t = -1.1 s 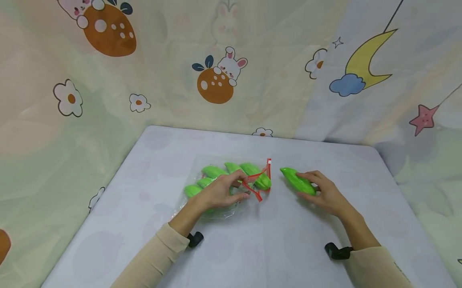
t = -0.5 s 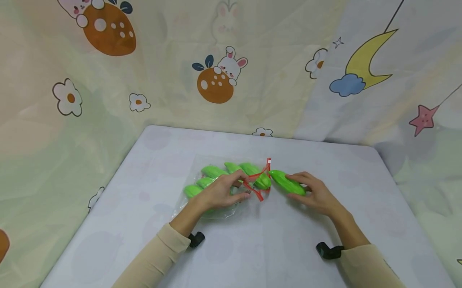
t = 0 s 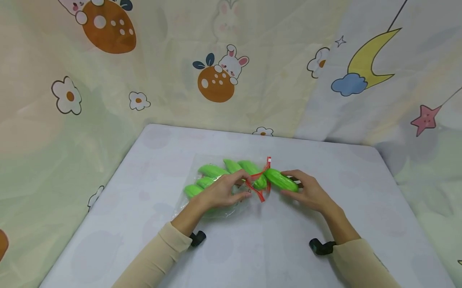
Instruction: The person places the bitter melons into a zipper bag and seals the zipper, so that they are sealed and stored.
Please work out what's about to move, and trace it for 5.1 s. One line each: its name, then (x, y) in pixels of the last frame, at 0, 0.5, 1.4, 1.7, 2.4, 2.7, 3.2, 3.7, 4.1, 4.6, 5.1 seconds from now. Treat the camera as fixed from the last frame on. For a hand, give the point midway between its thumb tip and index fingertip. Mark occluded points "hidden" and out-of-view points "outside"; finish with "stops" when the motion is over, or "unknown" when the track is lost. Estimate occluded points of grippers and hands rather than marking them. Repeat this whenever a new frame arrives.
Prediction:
clear zipper bag with red seal: (224, 186) (224, 184) (226, 188) (226, 189) (223, 187) (223, 187) (228, 192) (232, 194) (232, 194) (236, 194) (234, 197)
green bitter melon: (281, 180) (273, 178) (266, 175) (265, 172) (259, 174) (258, 175) (260, 179) stops
left hand: (252, 189) (254, 188) (258, 190) (258, 190) (257, 190) (258, 191) (258, 189) (255, 174) (265, 161) (263, 154) (255, 154)
right hand: (284, 185) (275, 180) (271, 179) (273, 176) (273, 182) (271, 184) (277, 187) (282, 206) (283, 220) (278, 227) (282, 223)

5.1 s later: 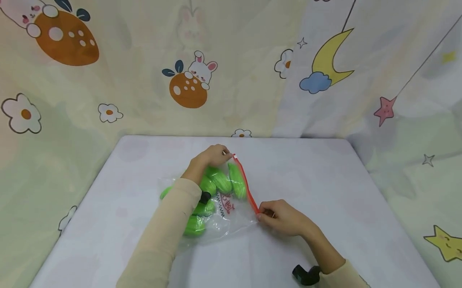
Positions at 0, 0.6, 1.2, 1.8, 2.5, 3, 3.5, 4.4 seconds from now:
green bitter melon: (238, 181) (229, 171) (231, 170) (238, 177) (241, 178) (243, 180) (241, 182) (244, 185)
left hand: (232, 156) (210, 148) (208, 144) (215, 147) (217, 152) (221, 158) (222, 156) (212, 145)
right hand: (261, 222) (271, 202) (276, 199) (281, 202) (252, 165) (229, 156) (226, 158) (245, 174)

